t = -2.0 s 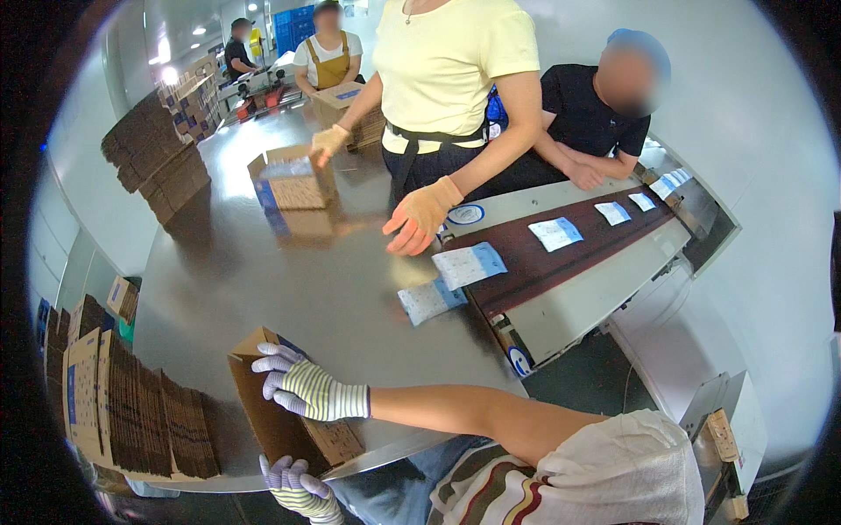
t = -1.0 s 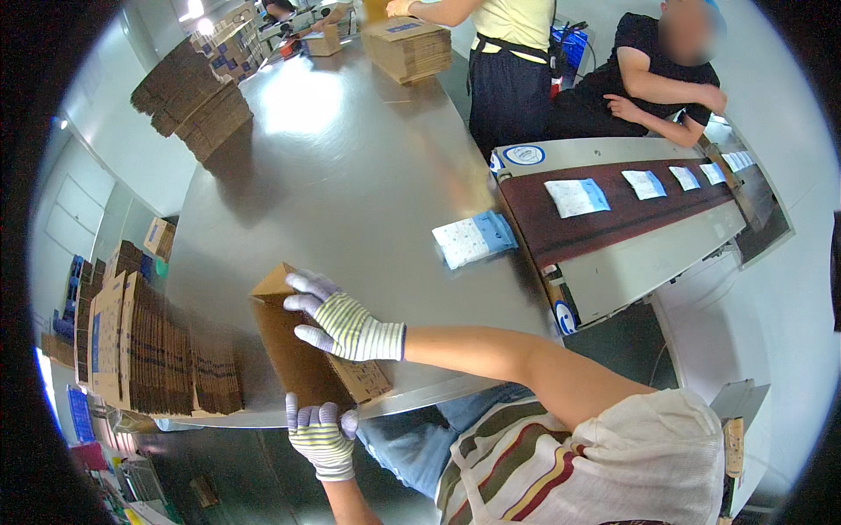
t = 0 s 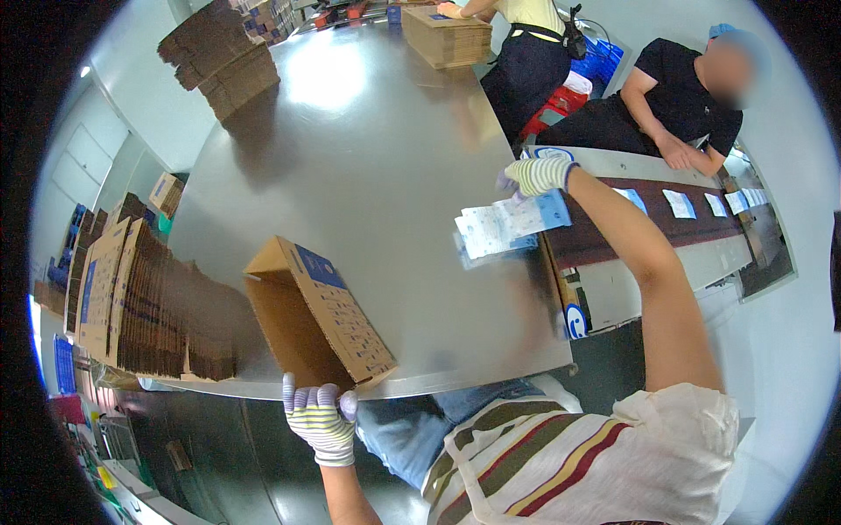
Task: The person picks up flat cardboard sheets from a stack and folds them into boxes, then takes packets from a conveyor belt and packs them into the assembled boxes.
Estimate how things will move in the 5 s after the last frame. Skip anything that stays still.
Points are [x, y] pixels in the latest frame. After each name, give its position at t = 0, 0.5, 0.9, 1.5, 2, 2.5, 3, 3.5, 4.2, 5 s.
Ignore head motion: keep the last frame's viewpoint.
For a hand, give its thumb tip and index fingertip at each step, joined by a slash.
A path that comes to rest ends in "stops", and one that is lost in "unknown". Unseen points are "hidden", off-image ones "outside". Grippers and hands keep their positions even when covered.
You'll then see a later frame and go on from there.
brown cardboard box with blue label: [317, 316] [311, 318] [283, 288] [326, 305] [319, 310] [320, 296] [325, 304] [326, 301] [339, 301] [330, 304]
bunch of white and blue packets: [499, 228] [480, 311] [305, 295] [325, 337] [357, 349] hidden hidden hidden hidden [346, 343]
bunch of white and blue packets: hidden hidden [502, 231] [502, 231] [502, 231] [502, 231] [502, 231] [489, 262] [280, 292] [337, 316]
left hand: [350, 385]/[335, 392] [346, 381]/[337, 386] [389, 353]/[370, 360] [265, 327]/[257, 306] [355, 318]/[353, 315] [368, 329]/[355, 328] [367, 327]/[352, 328] [369, 333]/[357, 332] [381, 324]/[370, 322] [338, 278]/[322, 262]
right hand: [521, 202]/[501, 186] [496, 318]/[481, 280] [342, 322]/[318, 298] [375, 350]/[351, 308] [396, 374]/[384, 354] [403, 374]/[391, 358] [527, 188]/[527, 174] [491, 284]/[470, 241] [284, 278]/[276, 258] [381, 408]/[350, 368]

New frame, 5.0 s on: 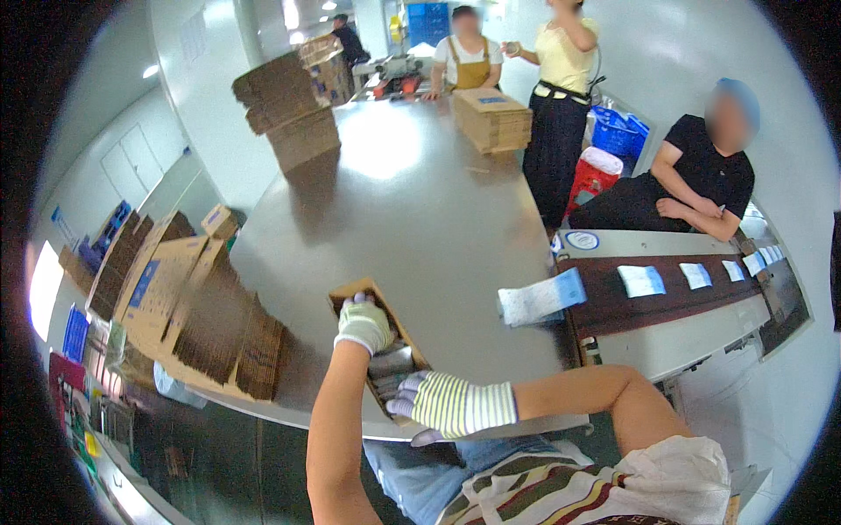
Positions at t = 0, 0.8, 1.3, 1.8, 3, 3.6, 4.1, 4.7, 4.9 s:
brown cardboard box with blue label: [382, 349] [374, 355] [371, 359] [371, 361] [389, 372] [378, 367] [389, 250] [395, 123] [395, 123]
bunch of white and blue packets: [392, 383] [391, 398] [388, 402] [391, 403] [407, 399] [410, 412] hidden hidden hidden
bunch of white and blue packets: [388, 360] [387, 378] [386, 381] [386, 382] [394, 385] hidden hidden hidden hidden
bunch of white and blue packets: [530, 304] [530, 304] [530, 304] [530, 304] [334, 307] [354, 338] [389, 247] hidden hidden
left hand: [391, 330]/[377, 315] [393, 349]/[385, 344] [387, 353]/[379, 347] [388, 354]/[381, 349] [394, 351]/[391, 339] [413, 365]/[401, 357] [357, 329]/[355, 298] [233, 271]/[225, 240] [214, 265]/[210, 239]
right hand: [416, 440]/[393, 403] [507, 169]/[520, 140] [522, 199]/[526, 168] [545, 262]/[540, 251] [347, 327]/[350, 285] [351, 357]/[334, 320] [381, 314]/[370, 294] [454, 411]/[440, 385] [453, 391]/[443, 367]

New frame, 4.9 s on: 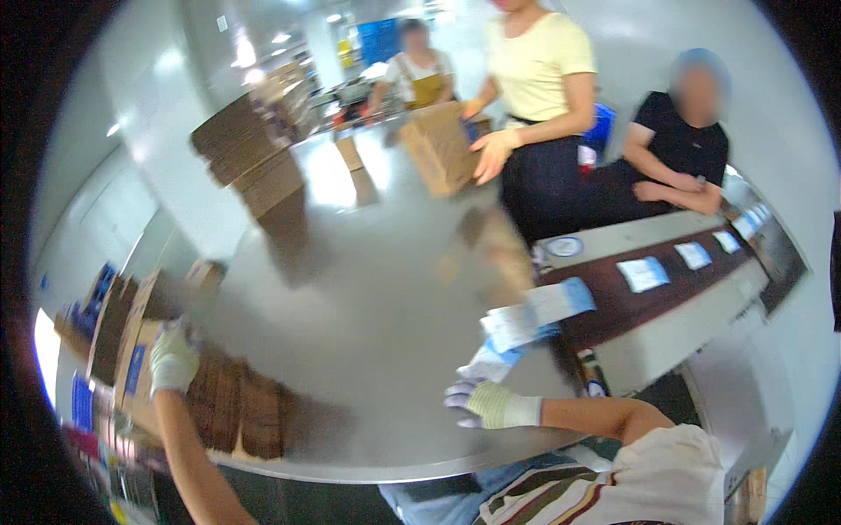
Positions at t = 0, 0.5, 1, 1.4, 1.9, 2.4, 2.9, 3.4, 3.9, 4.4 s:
brown cardboard box with blue label: [142, 367] [183, 357] [380, 418] [371, 429] [370, 417] [326, 397] [356, 427] [352, 399] [344, 403] [339, 409]
bunch of white and blue packets: hidden hidden hidden hidden hidden hidden [534, 315] [534, 315] [491, 360] [495, 423]
left hand: [191, 339]/[182, 313] [195, 451]/[165, 428] [282, 463]/[280, 458] [344, 466]/[311, 432] [388, 425]/[367, 407] [338, 453]/[321, 439] [302, 508]/[275, 495] [398, 467]/[385, 451] [397, 462]/[381, 451] [398, 459]/[377, 445]
right hand: [463, 423]/[447, 401] [466, 395]/[460, 358] [419, 328]/[416, 323] [405, 409]/[416, 381] [374, 404]/[375, 387] [374, 408]/[376, 358] [383, 422]/[360, 411] [507, 293]/[498, 282] [511, 364]/[475, 338] [516, 432]/[478, 396]

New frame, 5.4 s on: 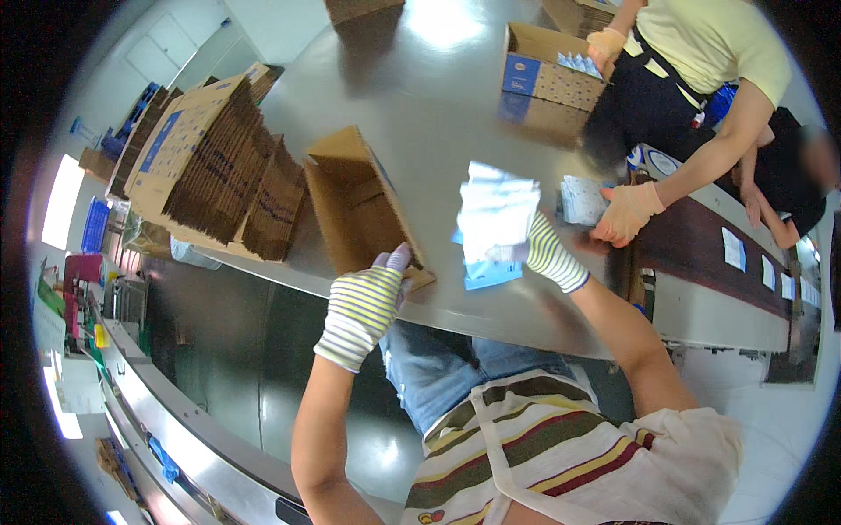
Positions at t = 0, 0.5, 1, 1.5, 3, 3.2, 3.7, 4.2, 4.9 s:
brown cardboard box with blue label: [364, 213] [363, 185] [377, 216] [369, 246] [370, 231] [375, 230] [384, 227] stops
bunch of white and blue packets: [495, 223] [361, 222] [387, 240] [394, 283] hidden hidden hidden hidden hidden
left hand: [403, 283]/[399, 252] [433, 275]/[427, 258] [382, 194]/[376, 198] [393, 244]/[389, 242] [391, 283]/[387, 270] [399, 282]/[393, 275] [401, 276]/[397, 263] [407, 270]/[403, 261] [410, 268]/[409, 265]
right hand: [490, 253]/[475, 204] [402, 245]/[383, 186] [408, 259]/[398, 197] [426, 308]/[428, 274] [401, 325]/[407, 292] [407, 330]/[415, 298] [407, 328]/[413, 297] [412, 328]/[419, 289] [420, 324]/[430, 290]

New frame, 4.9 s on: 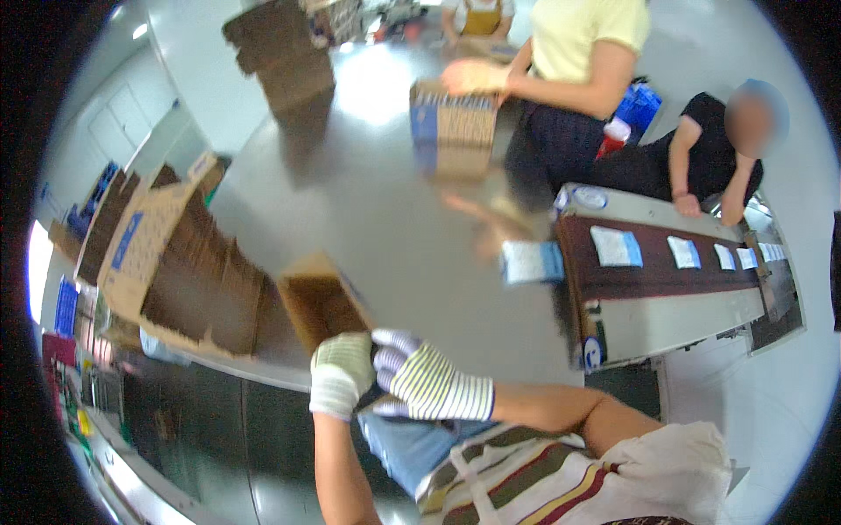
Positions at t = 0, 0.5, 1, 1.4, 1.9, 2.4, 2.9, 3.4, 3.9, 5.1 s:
brown cardboard box with blue label: [335, 322] [307, 296] [350, 332] [381, 330] [362, 320] [320, 333] [317, 354] [309, 325] [333, 313] [351, 304]
bunch of white and blue packets: hidden hidden [376, 367] [361, 369] [369, 371] [388, 361] [370, 367] [354, 372] [340, 376] [360, 375]
bunch of white and blue packets: [531, 261] [531, 261] [531, 261] [531, 261] [526, 271] [356, 266] [318, 299] [338, 325] [343, 352] [362, 352]
left hand: [366, 356]/[365, 353] [375, 346]/[367, 344] [373, 344]/[358, 340] [361, 345]/[348, 338] [364, 350]/[352, 342] [383, 337]/[369, 334] [397, 331]/[383, 322] [326, 289]/[323, 291] [356, 318]/[354, 315] [358, 329]/[346, 308]
right hand: [385, 406]/[388, 373] [389, 395]/[384, 362] [558, 239]/[559, 228] [609, 210]/[613, 200] [537, 278]/[527, 262] [387, 302]/[366, 236] [353, 298]/[336, 269] [378, 410]/[366, 377] [360, 395]/[359, 386] [561, 232]/[555, 220]

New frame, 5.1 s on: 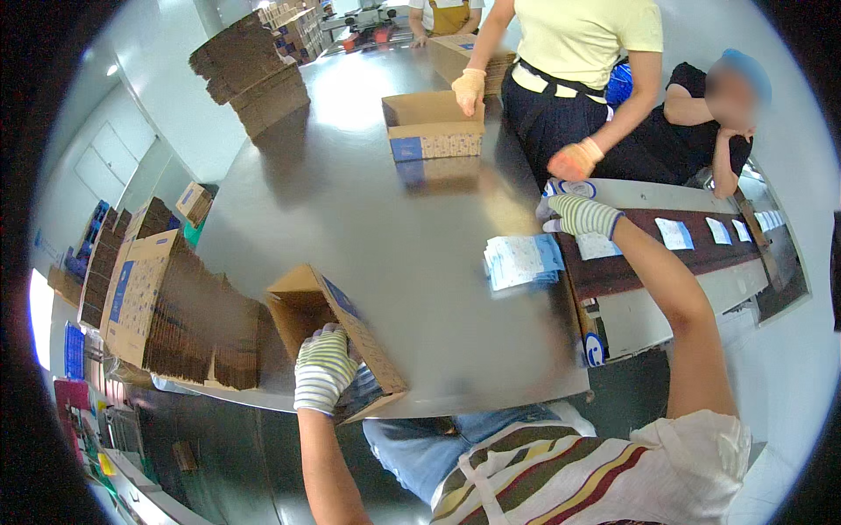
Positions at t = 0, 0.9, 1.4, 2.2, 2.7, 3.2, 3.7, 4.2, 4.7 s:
brown cardboard box with blue label: [334, 341] [344, 331] [347, 337] [357, 327] [342, 333] [373, 55] [373, 55] [373, 55] hidden
brown cardboard box with blue label: [135, 294] [135, 294] [135, 294] [135, 294] [135, 294] [135, 294] [135, 294] [134, 286] [255, 287]
bunch of white and blue packets: [361, 396] [369, 385] [375, 384] [379, 387] [340, 371] hidden hidden hidden hidden
bunch of white and blue packets: [359, 377] [366, 369] hidden hidden [330, 341] hidden hidden hidden hidden
bunch of white and blue packets: [523, 260] [452, 349] [308, 285] [322, 311] [321, 310] hidden hidden hidden hidden
left hand: [354, 352]/[340, 333] [360, 345]/[345, 331] [359, 340]/[349, 320] [371, 354]/[358, 340] [269, 371]/[274, 358] [214, 344]/[209, 321] [183, 267]/[181, 229] [159, 273]/[162, 237] [218, 470]/[193, 458]
right hand: [549, 228]/[542, 217] [465, 352]/[454, 319] [320, 326]/[298, 267] [338, 355]/[315, 302] [354, 409]/[323, 401] [378, 337]/[354, 304] [422, 400]/[409, 377] [409, 399]/[399, 380] [398, 296]/[423, 237]

